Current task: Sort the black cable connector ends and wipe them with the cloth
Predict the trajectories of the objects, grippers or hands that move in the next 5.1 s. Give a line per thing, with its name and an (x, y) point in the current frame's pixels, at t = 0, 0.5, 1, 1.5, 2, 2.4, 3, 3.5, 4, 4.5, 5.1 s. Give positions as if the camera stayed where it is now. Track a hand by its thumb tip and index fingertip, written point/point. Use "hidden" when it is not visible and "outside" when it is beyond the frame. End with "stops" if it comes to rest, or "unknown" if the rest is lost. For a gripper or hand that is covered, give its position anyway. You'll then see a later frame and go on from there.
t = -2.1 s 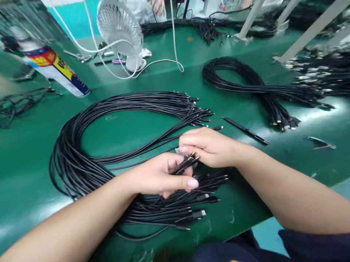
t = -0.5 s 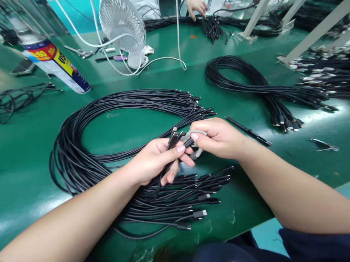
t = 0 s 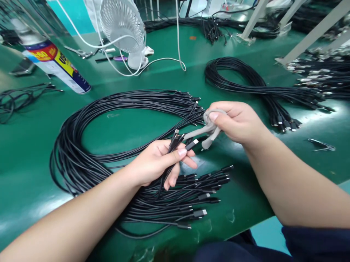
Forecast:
grey wiping cloth: hidden (197, 133) (197, 145) (191, 144) (188, 146) (194, 158) (196, 161) hidden (195, 150) (234, 94) (252, 102)
small bunch of black USB cables: (174, 149) (174, 148) (173, 147) (168, 145) (164, 145) (170, 148) (168, 148) (167, 146) (171, 147) (202, 184) hidden
left hand: (193, 151)/(192, 157) (193, 149)/(187, 156) (192, 146)/(190, 149) (194, 155)/(174, 152) (192, 150)/(170, 151) (193, 159)/(173, 157) (190, 163)/(171, 158) (197, 160)/(171, 152) (201, 168)/(180, 157) (209, 228)/(209, 176) (204, 220)/(201, 174)
right hand: (200, 118)/(212, 129) (195, 128)/(191, 135) (190, 146)/(196, 145) (188, 143)/(193, 144) (189, 140)/(189, 144) (191, 152)/(194, 155) (192, 157)/(199, 170) (204, 125)/(209, 133) (187, 151)/(190, 156) (221, 97)/(219, 93) (192, 139)/(171, 128)

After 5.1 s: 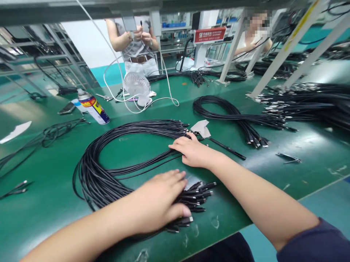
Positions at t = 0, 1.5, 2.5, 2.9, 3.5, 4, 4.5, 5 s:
small bunch of black USB cables: (164, 155) (173, 150) (170, 149) (171, 148) (172, 136) (181, 149) (195, 142) (179, 130)
left hand: (190, 220)/(190, 183) (162, 154)/(162, 156) (159, 153)/(163, 152) (162, 155)/(161, 155) (159, 150)/(158, 152) (178, 165)/(172, 167) (206, 152)/(189, 157) (186, 138)/(182, 148)
right hand: (185, 155)/(168, 147) (185, 142)/(184, 145) (182, 143)/(178, 141) (184, 140)/(182, 143) (193, 135)/(187, 123) (187, 129)/(187, 129) (194, 114)/(188, 119) (180, 131)/(180, 142)

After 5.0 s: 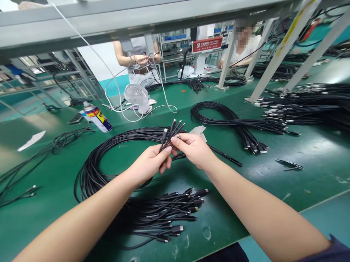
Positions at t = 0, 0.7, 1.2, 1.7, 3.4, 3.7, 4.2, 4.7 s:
small bunch of black USB cables: (169, 138) (169, 152) (170, 152) (169, 154) (164, 154) (164, 153) (167, 155) (162, 151)
thin black hand tool: (221, 153) (221, 153) (221, 153) (221, 153) (207, 133) (182, 144) (179, 145) hidden
left hand: (176, 146)/(174, 156) (181, 165)/(182, 171) (178, 156)/(181, 175) (178, 155)/(177, 170) (173, 151)/(174, 154) (173, 151)/(174, 155) (179, 155)/(177, 158) (172, 151)/(176, 154)
right hand: (169, 139)/(172, 150) (168, 140)/(167, 133) (170, 144)/(167, 128) (166, 149)/(160, 142) (210, 138)/(208, 136) (177, 148)/(172, 145) (168, 148)/(176, 153) (182, 149)/(175, 154)

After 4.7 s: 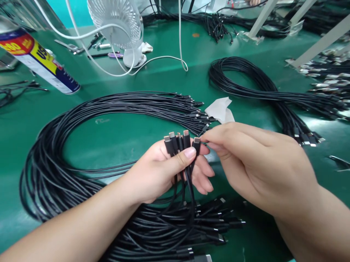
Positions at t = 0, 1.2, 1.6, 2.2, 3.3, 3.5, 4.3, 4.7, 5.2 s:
thin black hand tool: hidden hidden hidden hidden (230, 128) (217, 134) (222, 142) (225, 147) (217, 133)
left hand: (205, 150)/(215, 157) (210, 156)/(192, 155) (209, 156)/(188, 154) (208, 154)/(196, 161) (205, 157)/(193, 151) (211, 160)/(196, 152) (208, 150)/(201, 155) (212, 155)/(205, 158) (205, 146)/(209, 167)
right hand: (220, 143)/(204, 150) (206, 150)/(199, 150) (208, 150)/(197, 143) (213, 149)/(198, 139) (211, 128)/(210, 133) (198, 137)/(196, 145) (218, 142)/(208, 146) (206, 146)/(200, 146) (201, 130)/(214, 148)

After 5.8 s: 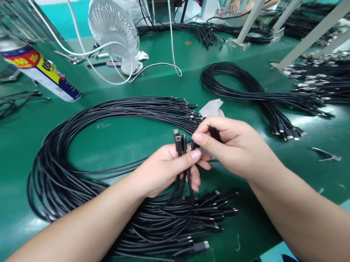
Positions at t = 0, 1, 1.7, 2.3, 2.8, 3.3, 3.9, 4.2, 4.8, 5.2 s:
small bunch of black USB cables: (183, 146) (175, 145) stops
thin black hand tool: (214, 134) hidden hidden hidden (221, 138) (222, 142) (221, 139) (220, 137) (221, 135) (221, 126)
left hand: (209, 151)/(210, 164) (201, 149)/(201, 161) (203, 149)/(198, 163) (201, 148)/(198, 161) (203, 149)/(202, 160) (200, 149)/(207, 157) (206, 149)/(204, 155) stops
right hand: (191, 136)/(197, 146) (212, 146)/(200, 148) (213, 142)/(199, 141) (222, 142)/(202, 140) (202, 139)/(197, 146) (206, 139)/(197, 147) (205, 138)/(198, 143) (200, 140)/(199, 152) (202, 139)/(201, 147) (205, 129)/(206, 138)

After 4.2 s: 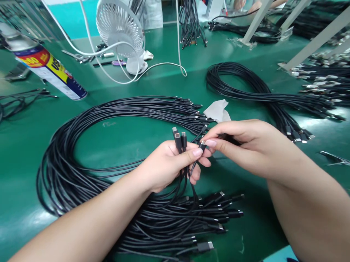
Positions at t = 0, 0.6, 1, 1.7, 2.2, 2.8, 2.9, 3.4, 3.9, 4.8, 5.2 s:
thin black hand tool: (227, 138) (228, 136) (228, 127) (226, 136) (213, 132) hidden hidden hidden hidden (228, 138) (222, 141)
left hand: (212, 150)/(212, 156) (212, 149)/(209, 156) (212, 149)/(210, 157) (210, 149)/(210, 156) (213, 148)/(195, 150) (212, 150)/(189, 149) (213, 152)/(189, 149) (212, 156)/(189, 150) (212, 154)/(189, 151) (209, 151)/(191, 149) (207, 143)/(198, 145)
right hand: (207, 141)/(205, 152) (208, 139)/(207, 147) (212, 129)/(212, 139) (205, 138)/(204, 146) (215, 132)/(210, 134) (206, 144)/(198, 142) (206, 142)/(198, 141) (206, 142)/(197, 140) (209, 144)/(198, 139) (213, 136)/(199, 131) (207, 139)/(191, 129)

